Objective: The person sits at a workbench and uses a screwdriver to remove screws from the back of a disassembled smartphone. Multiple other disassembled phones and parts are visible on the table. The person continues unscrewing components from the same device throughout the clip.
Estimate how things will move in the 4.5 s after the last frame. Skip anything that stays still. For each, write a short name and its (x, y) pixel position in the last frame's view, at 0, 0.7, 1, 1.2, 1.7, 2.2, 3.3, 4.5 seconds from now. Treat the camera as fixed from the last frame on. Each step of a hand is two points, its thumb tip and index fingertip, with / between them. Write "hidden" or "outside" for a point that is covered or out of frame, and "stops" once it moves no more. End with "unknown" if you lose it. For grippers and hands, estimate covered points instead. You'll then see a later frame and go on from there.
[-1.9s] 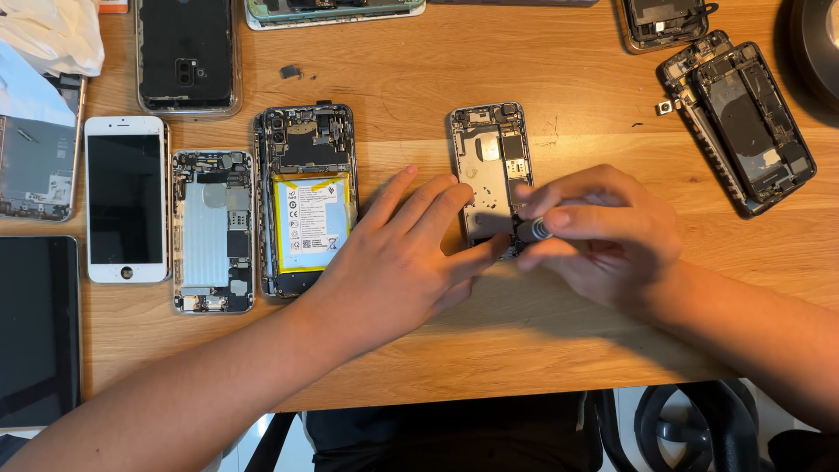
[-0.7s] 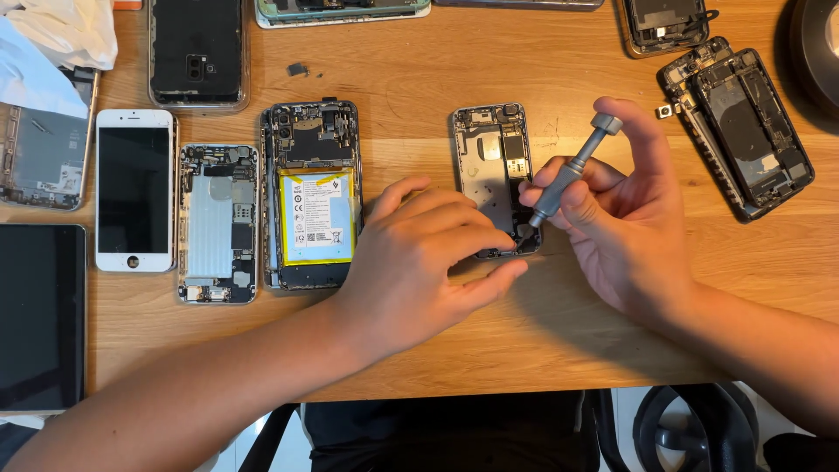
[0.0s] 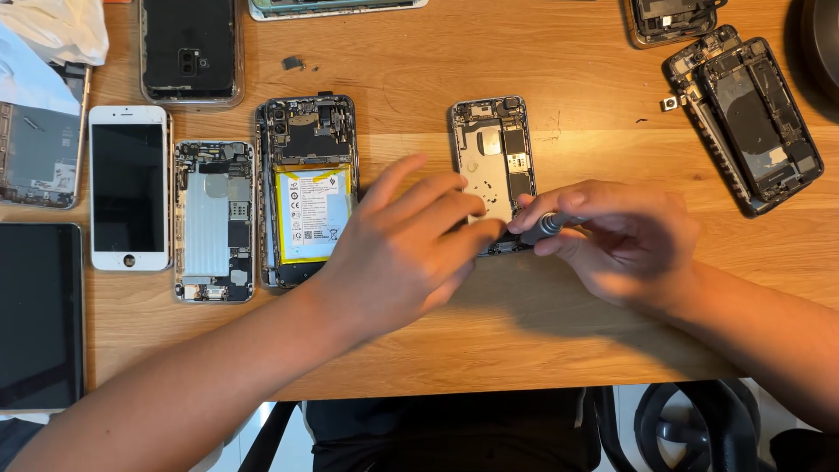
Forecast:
gray metal precision screwdriver: (547, 227) (550, 244) (554, 230) (547, 234) (545, 231) (543, 233) (541, 231) (564, 183)
left hand: (476, 232)/(488, 231) (468, 252)/(471, 251) (478, 251)/(472, 251) (471, 249)/(465, 253) (461, 260)/(470, 253) (465, 260)/(467, 259) (467, 255)/(465, 257) (510, 246)/(493, 246)
right hand: (536, 240)/(574, 203) (543, 276)/(574, 247) (537, 272)/(588, 212) (566, 281)/(571, 224) (531, 256)/(568, 223) (539, 253)/(567, 224) (539, 238)/(565, 216) (555, 209)/(601, 131)

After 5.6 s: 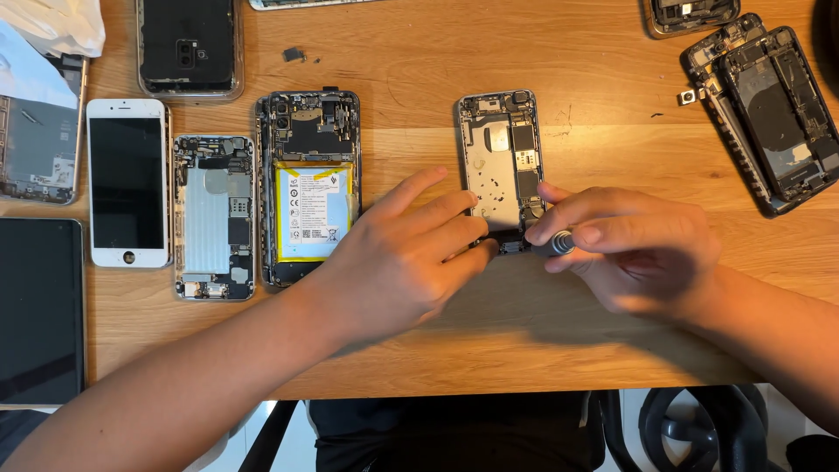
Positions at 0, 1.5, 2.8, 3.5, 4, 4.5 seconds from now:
gray metal precision screwdriver: (560, 243) (559, 254) (561, 246) (565, 233) (561, 238) (552, 226)
left hand: (463, 242)/(478, 250) (466, 253)/(486, 247) (469, 249)/(485, 246) (457, 256)/(484, 248) (462, 242)/(482, 240) (460, 232)/(461, 246)
right hand: (555, 278)/(581, 240) (578, 283)/(575, 262) (573, 272)/(585, 255) (580, 252)/(594, 224) (591, 289)/(588, 235) (561, 247)/(579, 214)

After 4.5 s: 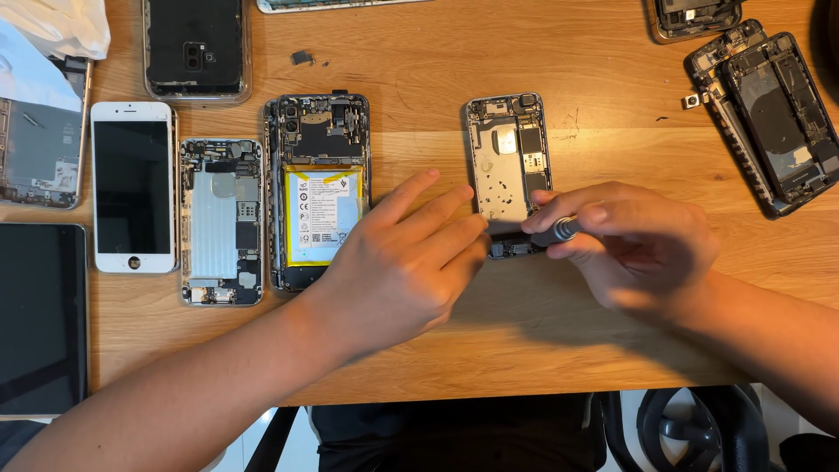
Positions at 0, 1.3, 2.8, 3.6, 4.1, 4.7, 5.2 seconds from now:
gray metal precision screwdriver: (561, 231) (567, 257) (563, 224) (535, 234) (532, 236) (540, 236) (522, 244)
left hand: (471, 238)/(471, 251) (459, 240)/(477, 236) (457, 240)/(477, 233) (448, 252)/(475, 238) (458, 242)/(478, 236) (452, 239)/(478, 233) (459, 248)/(477, 236)
right hand: (568, 252)/(590, 220) (583, 293)/(579, 273) (550, 248)/(590, 206) (536, 252)/(553, 228) (533, 261)/(544, 237) (548, 266)/(556, 237) (527, 258)/(540, 240)

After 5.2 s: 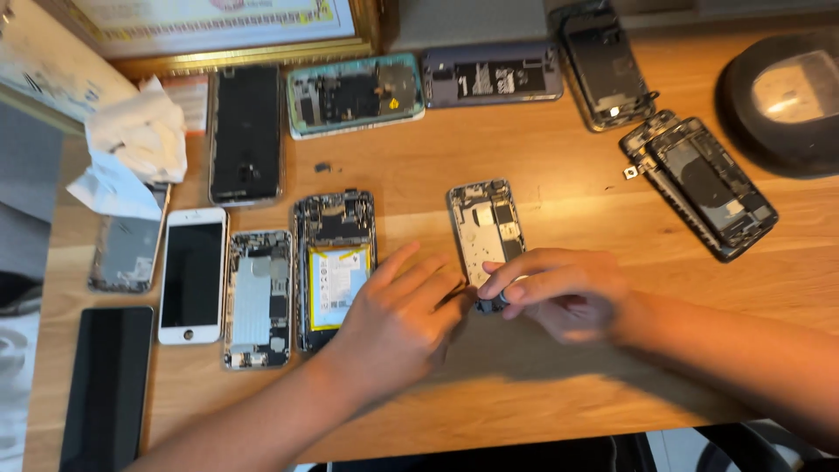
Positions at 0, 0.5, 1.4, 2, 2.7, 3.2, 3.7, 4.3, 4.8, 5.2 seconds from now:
gray metal precision screwdriver: (502, 298) (497, 291) (504, 285) (503, 286) (502, 290) (505, 283) (519, 277) (535, 219) (530, 217) (498, 283)
left hand: (455, 306)/(468, 294) (467, 303)/(458, 308) (451, 303)/(469, 300) (458, 301)/(469, 299) (466, 303)/(466, 305) (453, 302)/(467, 301) (456, 300)/(465, 302) (505, 293)/(488, 274) (474, 253)/(477, 254) (448, 272)/(473, 275)
right hand: (509, 310)/(514, 293) (498, 303)/(497, 291) (505, 295)/(508, 279) (501, 299)/(508, 279) (501, 302)/(508, 288) (504, 293)/(507, 275) (511, 294)/(524, 267) (539, 232)/(558, 169) (529, 233)/(557, 183) (494, 291)/(512, 270)

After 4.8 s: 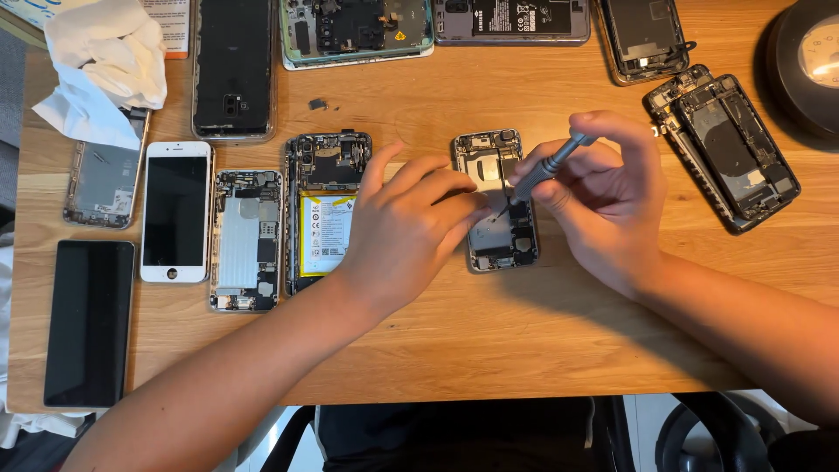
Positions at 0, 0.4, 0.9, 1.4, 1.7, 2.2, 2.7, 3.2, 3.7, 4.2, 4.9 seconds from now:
gray metal precision screwdriver: (543, 172) (501, 240) (496, 251) (491, 250) (493, 245) (490, 247) (489, 244) (488, 246) (491, 248) (512, 217) (548, 172)
left hand: (478, 209)/(481, 209) (448, 228)/(474, 231) (446, 233)/(460, 252) (442, 244)/(466, 245) (432, 255)/(462, 247) (435, 260)/(462, 254) (431, 273)/(461, 254) (432, 265)/(453, 260) (434, 267)/(450, 263) (434, 257)/(473, 244) (486, 235)/(483, 235)
right hand: (539, 189)/(578, 134) (496, 249)/(518, 227) (488, 258)/(510, 243) (497, 265)/(497, 253) (498, 260)/(499, 242) (490, 256)/(501, 240) (482, 266)/(498, 237) (496, 261)/(494, 247) (497, 253)/(499, 246) (512, 229)/(536, 185) (549, 190)/(587, 128)

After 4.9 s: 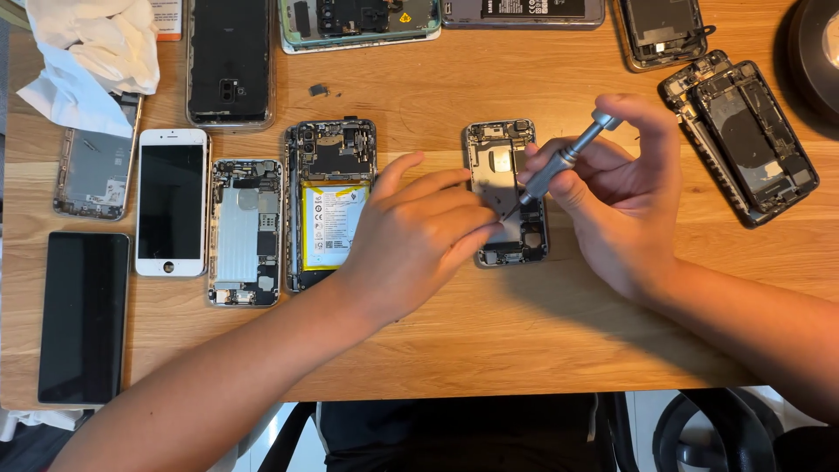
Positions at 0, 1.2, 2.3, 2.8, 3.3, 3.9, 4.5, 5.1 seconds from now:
gray metal precision screwdriver: (560, 163) (524, 217) (593, 154) (586, 157) (572, 164) (545, 252) (562, 252) (568, 261)
left hand: (492, 228)/(490, 228) (437, 247)/(471, 234) unknown
right hand: (561, 181)/(603, 116) (526, 231)/(555, 193) (588, 178)/(639, 119) (584, 188)/(620, 130) (563, 189)/(602, 124) (547, 275)/(573, 238) (570, 275)/(595, 239) (587, 305)/(592, 258)

